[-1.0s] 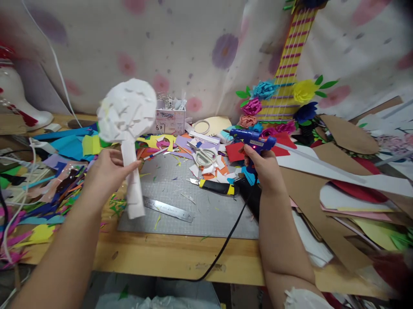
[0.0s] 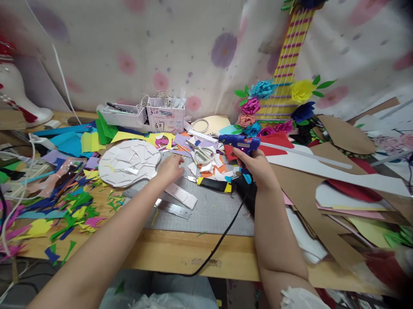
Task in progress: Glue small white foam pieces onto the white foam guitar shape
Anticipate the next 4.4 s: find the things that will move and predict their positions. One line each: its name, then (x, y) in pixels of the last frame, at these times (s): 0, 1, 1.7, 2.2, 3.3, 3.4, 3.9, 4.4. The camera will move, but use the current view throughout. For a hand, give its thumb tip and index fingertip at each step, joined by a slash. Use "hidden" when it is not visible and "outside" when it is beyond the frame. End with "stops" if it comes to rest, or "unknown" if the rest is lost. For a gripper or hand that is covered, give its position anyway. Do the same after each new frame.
blue hot glue gun: (241, 144) hidden (178, 156) (179, 160) stops
black and yellow utility knife: (213, 184) (213, 184) (213, 184) (202, 184) (194, 193) (185, 196) (185, 187) (190, 186)
small white foam piece: hidden (140, 165) (144, 171) (153, 173) (159, 183) (168, 186) (180, 176) (185, 173)
left hand: (183, 168)/(184, 164) (142, 166)/(142, 163) (146, 172)/(140, 169) (154, 174)/(148, 173) (161, 187)/(154, 183) (169, 189)/(162, 186) (165, 177)/(161, 174) (137, 184)/(131, 175)

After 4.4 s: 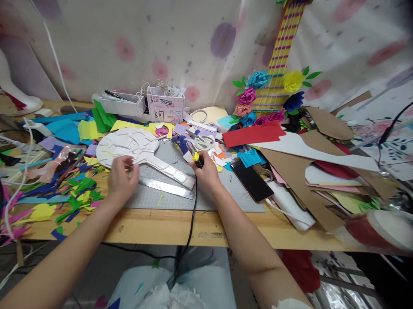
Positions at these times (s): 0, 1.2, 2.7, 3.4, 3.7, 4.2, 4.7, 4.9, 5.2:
black and yellow utility knife: (198, 160) (195, 161) (191, 170) stops
small white foam piece: (188, 157) (173, 156) (177, 156) stops
left hand: (141, 168)/(135, 159) (176, 157)/(172, 160) (176, 162)/(175, 153) (175, 163)/(177, 151) (175, 163)/(176, 159) (178, 165)/(176, 161) stops
right hand: (190, 163)/(194, 157) (186, 162)/(189, 158) (190, 174)/(187, 169) (192, 172)/(189, 167) stops

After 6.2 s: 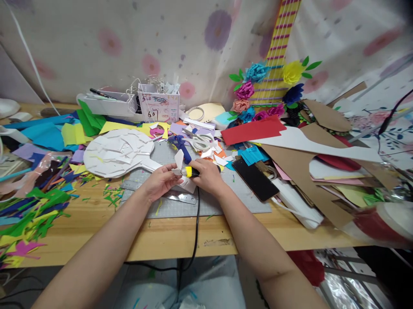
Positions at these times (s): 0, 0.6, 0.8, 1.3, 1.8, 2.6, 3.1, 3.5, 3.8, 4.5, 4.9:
black and yellow utility knife: (192, 172) (193, 171) (194, 171) (192, 171) (192, 170) (195, 168) (197, 166) (201, 162) (212, 159) (237, 174) (237, 174)
small white foam piece: (179, 160) (179, 159) (179, 159) (179, 160) (180, 160) (182, 162) (184, 163) (184, 172) (181, 168) (143, 148) (154, 153)
left hand: (181, 173)/(180, 167) (182, 173)/(181, 167) (181, 173)/(180, 168) (181, 169)/(180, 169) (182, 170)/(180, 170) (184, 168)/(179, 174) (185, 170)/(180, 176) (187, 174)/(182, 181) (188, 171)/(184, 176) (152, 156)/(145, 143) (163, 162)/(157, 144)
right hand: (190, 174)/(188, 170) (193, 173)/(189, 169) (194, 173)/(190, 170) (192, 174)/(188, 169) (192, 173)/(188, 169) (196, 171)/(191, 169) (197, 169)/(193, 168) (201, 166)/(197, 162) (209, 164)/(208, 160) (185, 157)/(191, 150) (178, 149)/(181, 146)

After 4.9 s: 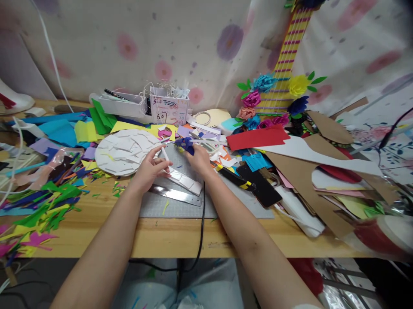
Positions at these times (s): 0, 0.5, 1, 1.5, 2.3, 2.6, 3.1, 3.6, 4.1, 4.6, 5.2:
blue hot glue gun: (186, 146) (216, 164) (213, 166) (213, 166) (216, 162) (216, 162) (204, 157) (206, 161) stops
small white foam piece: (164, 154) (177, 165) (181, 165) (182, 166) (184, 169) (183, 168) (165, 169) (166, 174) (172, 173) (171, 171) (173, 169)
left hand: (173, 163)/(166, 146) (182, 174)/(180, 155) (182, 175)/(184, 156) (183, 175)/(185, 157) (185, 179)/(189, 161) (183, 177)/(187, 160) (172, 180)/(168, 164) (174, 178)/(160, 174) (177, 175)/(164, 168) (176, 173)/(165, 165) (180, 171)/(170, 156)
right hand: (186, 151)/(188, 148) (211, 167)/(212, 172) (207, 172)/(211, 180) (206, 171)/(211, 179) (209, 167)/(215, 174) (209, 165)/(213, 171) (199, 160)/(202, 160) (203, 169)/(213, 165) (179, 180)/(179, 175) (177, 178)/(177, 175) (177, 165)/(176, 167)

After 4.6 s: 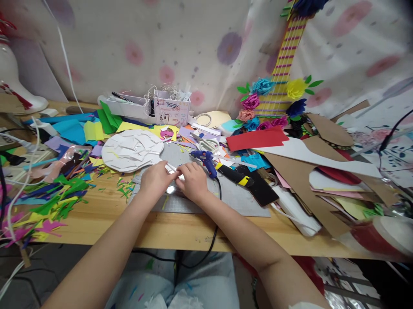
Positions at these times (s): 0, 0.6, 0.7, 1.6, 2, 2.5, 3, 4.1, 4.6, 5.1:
small white foam piece: (172, 169) (173, 166) (173, 167) (162, 168) (169, 168) (171, 167) (177, 171) (175, 168) stops
left hand: (176, 171)/(166, 163) (180, 169)/(171, 154) (179, 170)/(171, 155) (152, 160)/(153, 166) (167, 173)/(170, 172) (171, 172)/(171, 170) (170, 169)/(171, 170) stops
right hand: (177, 176)/(177, 173) (177, 163)/(177, 165) (175, 165)/(175, 166) (176, 175)/(174, 176) (176, 174)/(175, 174) (176, 174)/(175, 174) (188, 172)/(187, 168) (180, 173)/(180, 173) (180, 173)/(179, 172) (179, 176)/(175, 172)

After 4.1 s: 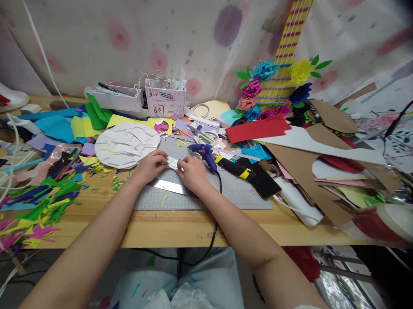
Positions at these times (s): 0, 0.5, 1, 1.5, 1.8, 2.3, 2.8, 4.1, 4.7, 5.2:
white foam guitar shape: (135, 149) (135, 149) (135, 149) (135, 149) (135, 149) (135, 149) (134, 147) (134, 147) (150, 170) (149, 170)
blue hot glue gun: (205, 153) (205, 153) (205, 153) (205, 153) (205, 153) (205, 153) (203, 151) (237, 140) (251, 135) (247, 141)
left hand: (168, 164)/(167, 166) (168, 164)/(167, 167) (170, 164)/(168, 165) (168, 162)/(167, 151) (168, 161)/(166, 151) (169, 160)/(166, 152) (143, 142)/(141, 146) (173, 164)/(186, 151) (202, 180)/(206, 159) (204, 161)/(206, 156)
right hand: (178, 169)/(178, 169) (178, 169)/(177, 167) (177, 171)/(173, 167) (176, 173)/(173, 166) (175, 175)/(172, 167) (173, 178)/(173, 167) (202, 168)/(204, 174) (230, 142)/(229, 145) (244, 137)/(245, 141) (240, 144)/(240, 149)

